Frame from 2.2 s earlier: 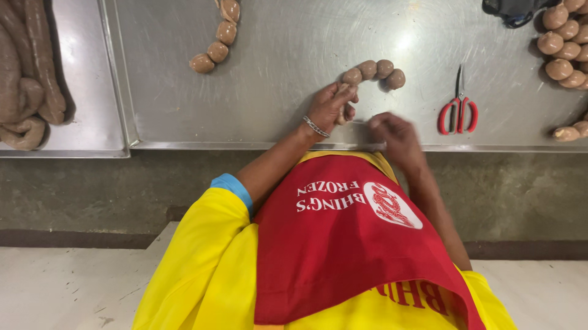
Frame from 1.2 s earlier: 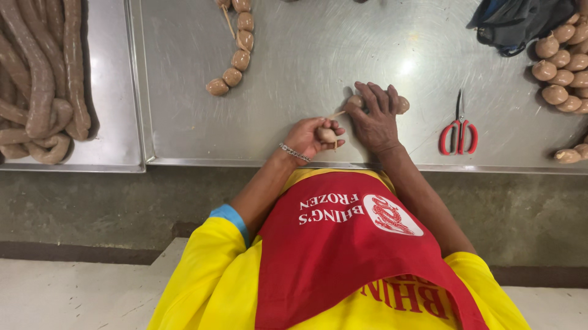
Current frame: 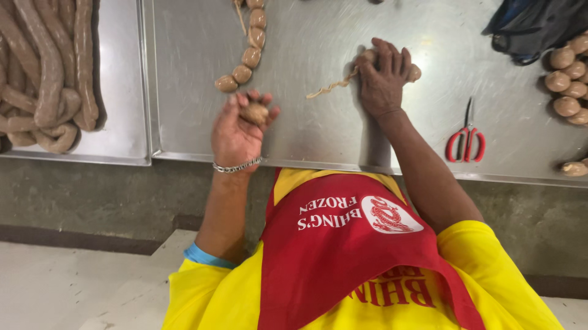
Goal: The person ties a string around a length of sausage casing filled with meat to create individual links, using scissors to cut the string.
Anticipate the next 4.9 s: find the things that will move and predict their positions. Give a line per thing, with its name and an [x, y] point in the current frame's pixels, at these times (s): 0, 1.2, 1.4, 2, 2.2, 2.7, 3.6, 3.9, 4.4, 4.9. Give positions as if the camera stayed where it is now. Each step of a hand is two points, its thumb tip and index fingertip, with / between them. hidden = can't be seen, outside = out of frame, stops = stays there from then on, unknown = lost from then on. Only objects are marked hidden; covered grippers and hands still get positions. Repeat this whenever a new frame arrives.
short chain of round sausage links: [386, 60] [393, 37] outside outside stops
curved chain of round sausage links: [255, 39] [255, 39] [255, 39] [302, 7] [283, 9] [232, 41] stops
long greyish sausage rope: [51, 87] [51, 87] [51, 87] hidden hidden hidden [155, 103] [202, 95] [340, 98] [302, 52]
left hand: [230, 98]/[243, 106] [276, 73]/[300, 64] [283, 97]/[300, 87] [284, 35]/[268, 27] [264, 8]/outside [262, 117]/[270, 120] [211, 162]/[219, 159] [208, 112]/[217, 105] [214, 77]/[231, 69] [253, 97]/[257, 97]
right hand: [360, 67]/[359, 67] [382, 39]/[376, 31] outside [370, 77]/[364, 73] [386, 81]/[381, 75] [349, 92]/[342, 76] [192, 111]/[179, 102] [217, 105]/[215, 90] [379, 126]/[383, 104] [309, 80]/[311, 44]

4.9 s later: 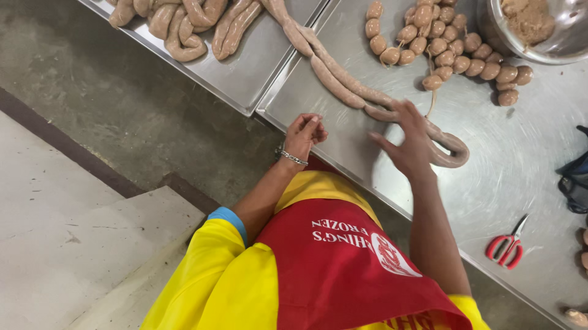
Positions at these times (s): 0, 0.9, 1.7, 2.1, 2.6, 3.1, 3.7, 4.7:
long greyish sausage rope: [386, 108] [426, 175] [422, 161] [419, 167] [433, 168] [433, 167] [438, 159] [428, 161]
left hand: [316, 118]/[319, 120] [321, 70]/[329, 64] [345, 107]/[325, 87] [332, 98]/[337, 103] [331, 112]/[327, 98] [328, 114]/[328, 105] [330, 121]/[332, 112] [338, 122]/[338, 99]
right hand: [376, 135]/[398, 107] [465, 212]/[468, 201] [397, 126]/[402, 114] [459, 178]/[458, 164] [359, 125]/[360, 106] [504, 161]/[499, 155] [357, 109]/[359, 103] [430, 191]/[466, 196]

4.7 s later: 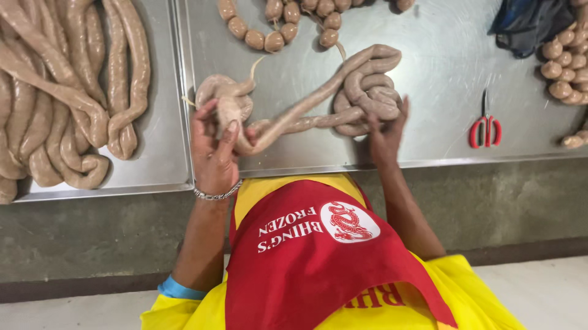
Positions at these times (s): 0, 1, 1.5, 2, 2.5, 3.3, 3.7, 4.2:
long greyish sausage rope: [340, 96] [305, 96] [275, 93] [301, 104] [277, 68] stops
left hand: [233, 126]/[217, 105] [347, 166]/[340, 137] [331, 166]/[311, 149] [348, 169]/[349, 130] [346, 156]/[349, 152] [323, 109]/[329, 117] [349, 86]/[357, 94] [345, 98]/[354, 97]
right hand: [370, 115]/[406, 94] [382, 153]/[379, 142] [436, 152]/[449, 146] [407, 173]/[407, 172] [390, 161]/[393, 130] [352, 123]/[328, 109] [372, 88]/[351, 74] [347, 109]/[342, 109]

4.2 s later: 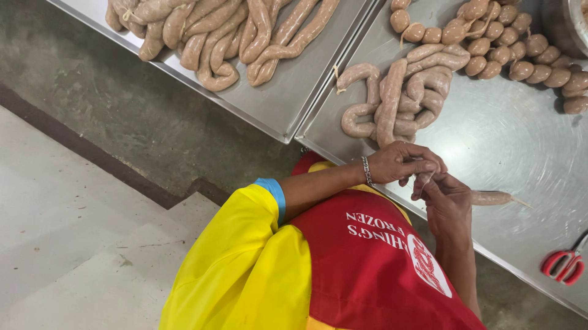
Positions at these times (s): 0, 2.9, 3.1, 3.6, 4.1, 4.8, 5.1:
bunched pink sausage rope: [156, 16] hidden outside hidden hidden [286, 46] [283, 55]
right hand: [425, 176]/[420, 173] [428, 194]/[466, 196] [425, 193]/[461, 193] [415, 193]/[459, 195] [440, 198]/[490, 205] [435, 192]/[478, 198] [443, 196]/[477, 202]

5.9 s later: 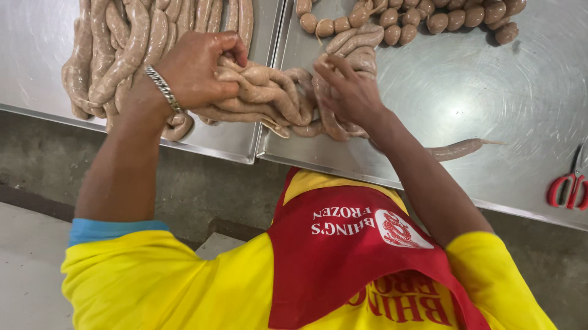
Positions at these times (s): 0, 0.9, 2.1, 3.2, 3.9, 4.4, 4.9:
long greyish sausage rope: [347, 96] [375, 104] [387, 105] [398, 103] [403, 104] stops
bunched pink sausage rope: [260, 93] [301, 66] [338, 49] [345, 31] stops
long pink sausage rope: [239, 18] [239, 18] [239, 18] [239, 18] [273, 50] [295, 30] [320, 82]
left hand: [236, 88]/[237, 64] [273, 79]/[280, 57] [358, 43]/[362, 17] [363, 103]/[365, 79] [289, 78]/[279, 70] [349, 32]/[331, 18] [390, 35]/[366, 31]
right hand: [320, 100]/[320, 65] [327, 87]/[325, 55] [544, 242]/[549, 225] [482, 169]/[486, 155] [489, 171]/[496, 160] [491, 169]/[497, 158] [490, 166]/[497, 154]

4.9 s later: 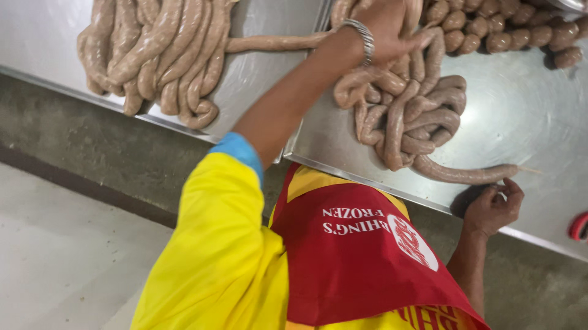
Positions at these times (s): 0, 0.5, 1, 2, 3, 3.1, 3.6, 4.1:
long pink sausage rope: [363, 73] [329, 34] [307, 52] [317, 51] [303, 53] [300, 65] [294, 107] [299, 116]
left hand: [426, 38]/[401, 30] [253, 55]/[244, 38] [289, 90]/[270, 84] [289, 10]/outside [265, 24]/[267, 20] [276, 47]/[273, 37] [299, 123]/[296, 116] [258, 89]/[260, 64]

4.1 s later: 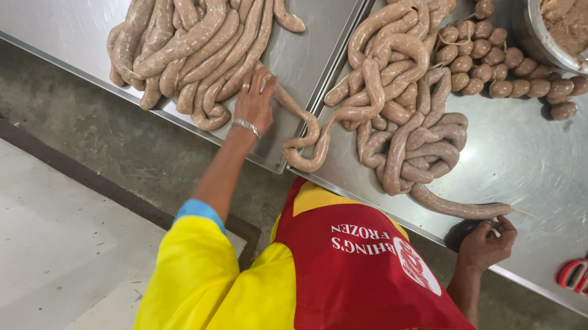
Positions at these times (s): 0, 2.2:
long pink sausage rope: [308, 138] [327, 88]
left hand: [269, 107]/[273, 83] [325, 13]/[304, 17]
right hand: [489, 225]/[496, 219] [463, 221]/[472, 215]

